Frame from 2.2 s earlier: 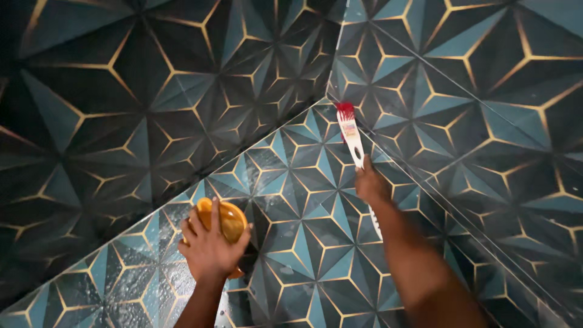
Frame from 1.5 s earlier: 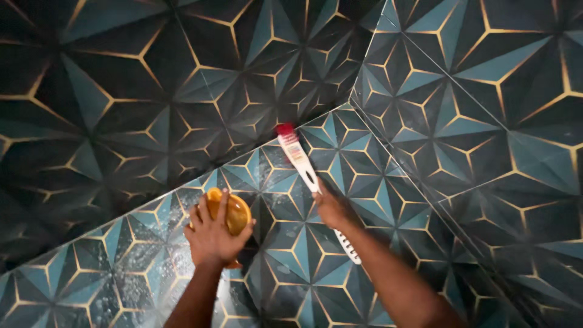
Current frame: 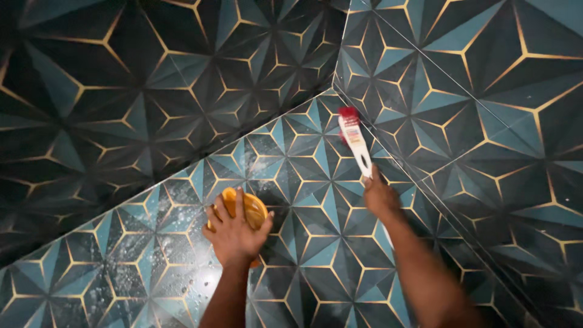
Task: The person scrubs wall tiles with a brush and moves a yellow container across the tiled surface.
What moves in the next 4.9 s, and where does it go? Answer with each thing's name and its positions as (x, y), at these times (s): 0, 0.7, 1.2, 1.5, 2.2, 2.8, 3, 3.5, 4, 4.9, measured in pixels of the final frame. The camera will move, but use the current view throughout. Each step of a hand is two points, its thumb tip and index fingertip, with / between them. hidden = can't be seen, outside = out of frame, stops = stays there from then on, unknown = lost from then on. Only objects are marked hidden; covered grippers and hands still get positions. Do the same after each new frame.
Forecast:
white scrub brush with red bristles: (363, 160) (300, 184) (365, 159) (300, 188) (373, 174) (343, 195) (351, 204) (358, 218) (305, 196) (296, 198)
right hand: (366, 178)/(375, 163) (312, 206)/(315, 185) (364, 176)/(374, 159) (309, 207)/(314, 187) (375, 193)/(383, 175) (352, 219)/(357, 197) (359, 224)/(364, 203) (368, 247)/(372, 223) (321, 239)/(326, 210) (305, 245)/(309, 213)

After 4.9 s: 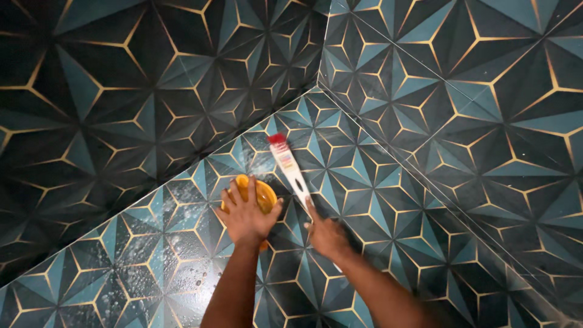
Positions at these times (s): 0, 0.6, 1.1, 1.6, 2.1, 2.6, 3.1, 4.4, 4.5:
white scrub brush with red bristles: (298, 184) (362, 164) (290, 200) (363, 159) (339, 120) (302, 145) (340, 129) (298, 161) (288, 165)
yellow plastic container: (253, 199) (253, 200) (253, 200) (253, 194) (253, 189) stops
left hand: (282, 202)/(249, 176) (281, 202)/(250, 176) (281, 201)/(250, 175) (280, 198)/(251, 171) (279, 194)/(251, 167) stops
right hand: (310, 226)/(311, 196) (366, 202)/(371, 175) (303, 242)/(303, 213) (366, 196)/(372, 170) (349, 150)/(347, 125) (311, 177)/(308, 145) (355, 165)/(349, 136) (321, 198)/(309, 167) (315, 201)/(301, 173)

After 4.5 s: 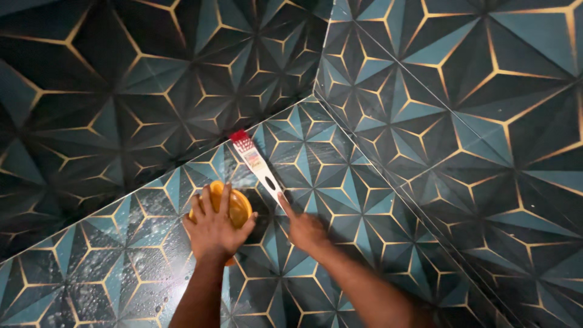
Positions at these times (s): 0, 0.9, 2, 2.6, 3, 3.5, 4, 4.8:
white scrub brush with red bristles: (270, 183) (325, 166) (331, 164) (329, 160) (328, 159) (329, 160) (329, 161) (328, 156)
yellow plastic container: (224, 209) (223, 209) (224, 201) (231, 187) (229, 167) (229, 165) (228, 164) (226, 161)
left hand: (255, 216)/(227, 183) (254, 215)/(226, 182) (255, 209)/(227, 177) (261, 197)/(236, 163) (253, 182)/(236, 145) (254, 180)/(238, 144) (251, 182)/(239, 143) (253, 176)/(235, 139)
right hand: (296, 224)/(284, 193) (313, 225)/(334, 175) (318, 223)/(340, 176) (316, 220)/(338, 171) (314, 218)/(337, 169) (318, 217)/(337, 174) (317, 217)/(335, 173) (314, 215)/(338, 168)

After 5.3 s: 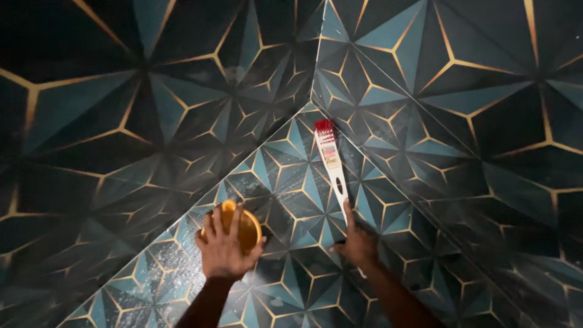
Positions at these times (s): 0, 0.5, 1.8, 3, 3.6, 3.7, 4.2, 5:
white scrub brush with red bristles: (339, 186) (323, 162) (337, 157) (358, 214) (358, 215) (358, 216) (342, 224) (281, 217)
right hand: (331, 250)/(350, 200) (326, 184)/(332, 167) (342, 177)/(350, 160) (351, 258)/(374, 226) (349, 247)/(372, 222) (349, 250)/(373, 223) (340, 250)/(363, 230) (292, 244)/(303, 237)

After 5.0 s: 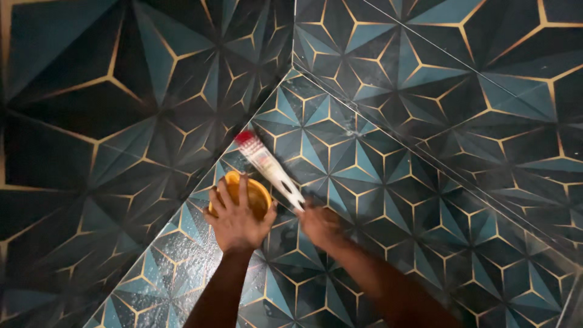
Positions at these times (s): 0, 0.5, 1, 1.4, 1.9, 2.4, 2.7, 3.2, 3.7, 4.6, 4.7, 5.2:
white scrub brush with red bristles: (286, 187) (329, 136) (315, 141) (291, 162) (315, 125) (279, 181) (305, 157) (309, 131) (327, 139) (341, 158) (320, 174) (353, 167)
right hand: (301, 210)/(311, 202) (330, 160)/(340, 162) (317, 163)/(330, 161) (295, 184)/(306, 181) (318, 145)/(328, 146) (290, 205)/(301, 199) (312, 179)/(325, 172) (307, 141)/(311, 123) (326, 155)/(335, 134) (340, 174)/(349, 150) (321, 190)/(330, 164) (353, 184)/(363, 162)

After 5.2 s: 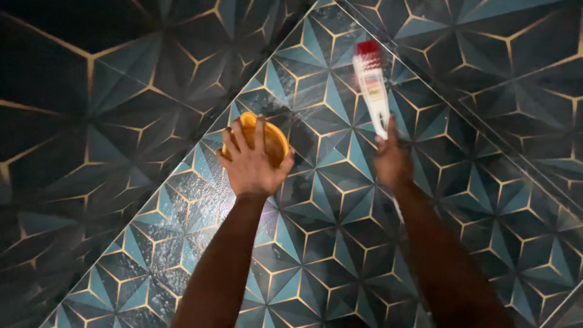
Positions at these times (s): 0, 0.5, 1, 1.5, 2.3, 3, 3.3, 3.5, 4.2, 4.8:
white scrub brush with red bristles: (381, 120) (306, 123) (346, 62) (305, 114) (349, 149) (345, 147) (344, 148) (337, 158) (321, 108) (267, 165)
yellow plastic container: (261, 144) (259, 144) (259, 143) (260, 142) (260, 141) (212, 182) (187, 193) (187, 198) (187, 193) (187, 193)
left hand: (292, 152)/(258, 116) (293, 152)/(257, 115) (291, 152)/(258, 114) (294, 153)/(258, 116) (293, 149)/(258, 114) (247, 191)/(203, 157) (221, 194)/(176, 169) stops
right hand: (378, 139)/(393, 115) (308, 142)/(315, 115) (344, 79)/(360, 58) (307, 128)/(316, 103) (348, 163)/(363, 137) (336, 173)/(359, 140) (337, 173)/(358, 141) (332, 181)/(347, 148) (321, 125)/(335, 102) (275, 185)/(275, 157)

